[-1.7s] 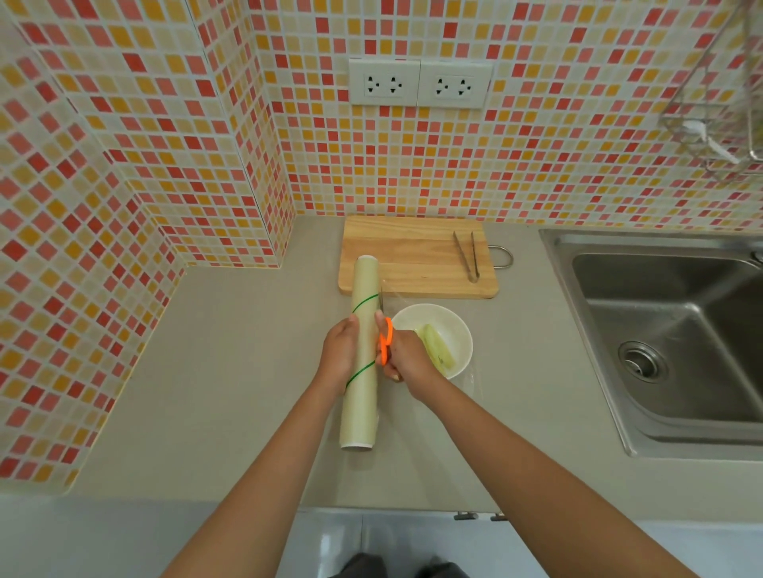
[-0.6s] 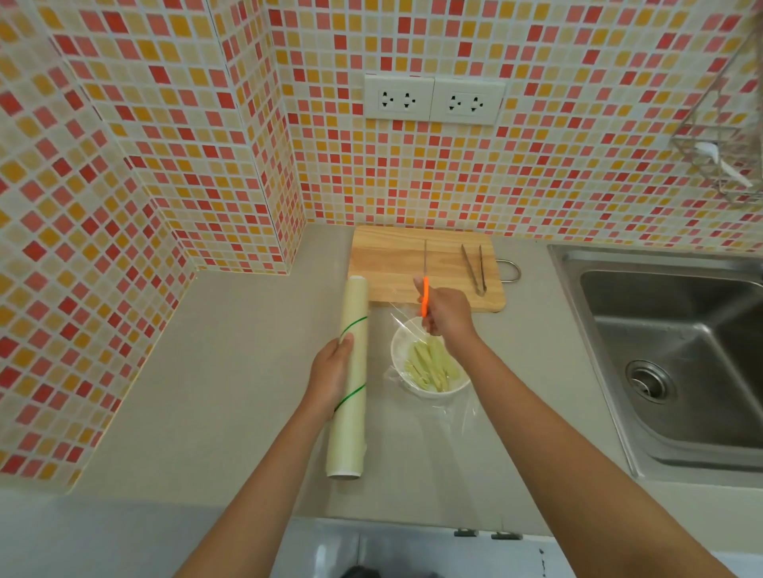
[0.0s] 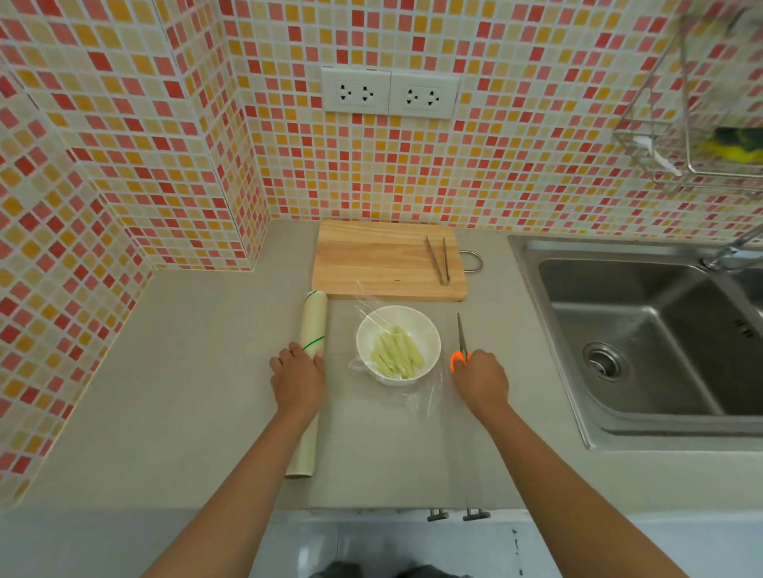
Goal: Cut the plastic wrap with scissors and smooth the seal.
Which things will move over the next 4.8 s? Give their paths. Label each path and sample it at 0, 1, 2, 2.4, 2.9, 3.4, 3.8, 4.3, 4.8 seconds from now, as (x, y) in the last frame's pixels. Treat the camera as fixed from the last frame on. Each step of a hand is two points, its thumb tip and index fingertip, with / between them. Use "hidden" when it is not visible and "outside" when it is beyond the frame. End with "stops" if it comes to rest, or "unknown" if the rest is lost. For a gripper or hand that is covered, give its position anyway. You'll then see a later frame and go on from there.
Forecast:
orange-handled scissors: (463, 350) (473, 360) stops
left hand: (317, 353)/(295, 352) (309, 355)/(274, 340) (355, 308)/(345, 315) (367, 320)/(366, 336) (356, 317)/(359, 334) (355, 323)/(360, 339) (355, 324)/(364, 337) (326, 325)/(325, 314) (360, 317)/(348, 299)
right hand: (462, 354)/(471, 368) (476, 365)/(484, 369) (440, 304)/(428, 320) (438, 311)/(430, 333) (435, 323)/(421, 318) (438, 324)/(421, 320) (438, 324)/(421, 319) (438, 323)/(423, 318) (437, 329)/(422, 330)

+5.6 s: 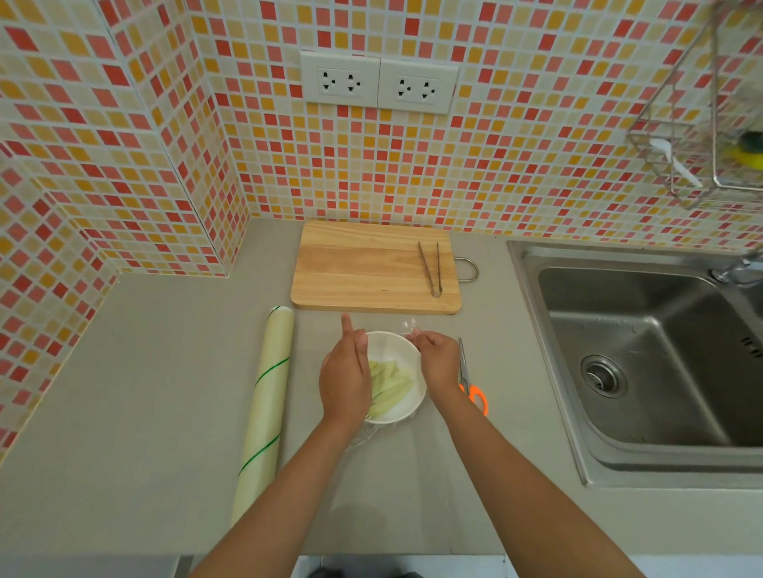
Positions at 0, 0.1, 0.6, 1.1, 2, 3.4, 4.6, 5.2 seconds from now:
white bowl of cucumber sticks: (384, 377) (384, 377) (385, 377) (383, 377) (388, 389) stops
clear plastic wrap sheet: (384, 379) (384, 379) (385, 379) (383, 380) (387, 391) stops
left hand: (359, 335)/(342, 312) (360, 335)/(342, 312) (363, 333)/(346, 309) (359, 332)/(347, 306) (361, 335)/(348, 368) (333, 347)/(340, 330) (332, 355)/(334, 386) (341, 345)/(340, 382)
right hand: (417, 332)/(404, 344) (419, 331)/(405, 344) (422, 306)/(404, 306) (415, 334)/(391, 338) (416, 350)/(399, 350) (414, 346)/(397, 345) (417, 356)/(401, 351) (422, 356)/(405, 351)

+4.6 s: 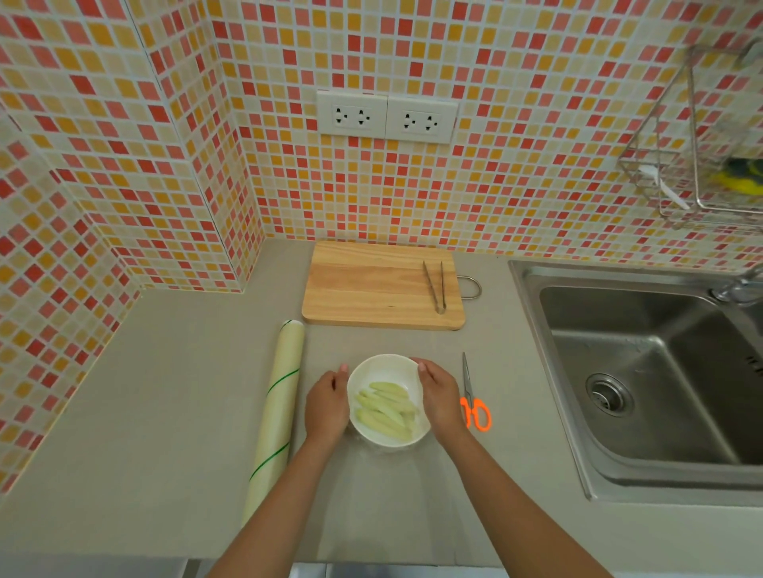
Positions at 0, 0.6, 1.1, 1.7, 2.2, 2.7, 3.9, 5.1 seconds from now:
white bowl of cucumber sticks: (390, 399) (392, 399) (388, 398) (392, 396) (391, 396) (386, 398) (378, 395) (383, 384)
clear plastic wrap sheet: (390, 402) (392, 401) (388, 401) (392, 399) (391, 399) (386, 400) (378, 395) (383, 384)
left hand: (340, 365)/(342, 395) (349, 357)/(348, 392) (347, 362)/(345, 372) (341, 342)/(342, 361) (353, 344)/(380, 356) (330, 340)/(348, 342) (339, 354)/(356, 347) (327, 350)/(343, 349)
right hand: (422, 367)/(407, 362) (427, 367)/(411, 363) (425, 369)/(407, 363) (441, 357)/(421, 355) (424, 362)/(403, 361) (421, 349)/(404, 352) (410, 354)/(386, 367) (426, 346)/(405, 352)

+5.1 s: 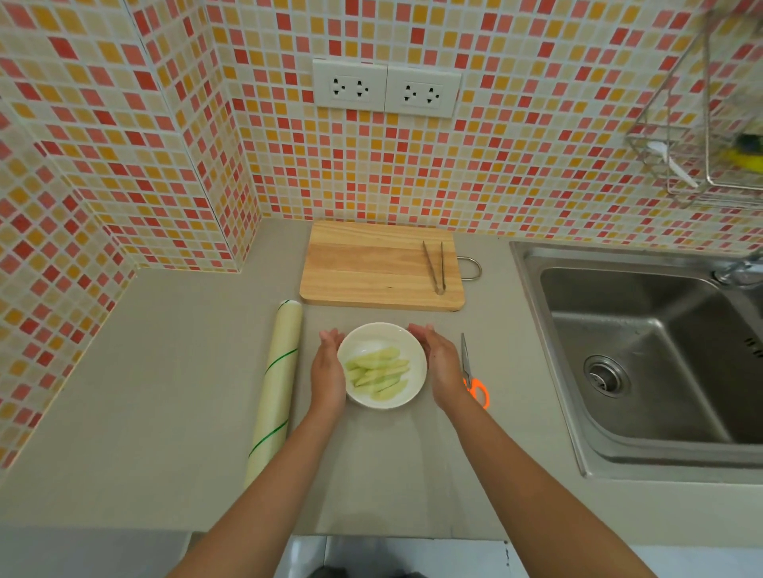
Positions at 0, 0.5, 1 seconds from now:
left hand: (325, 330)/(341, 330) (338, 326)/(364, 328) (336, 343)/(361, 337)
right hand: (425, 327)/(403, 333) (420, 325)/(398, 347) (426, 325)/(396, 349)

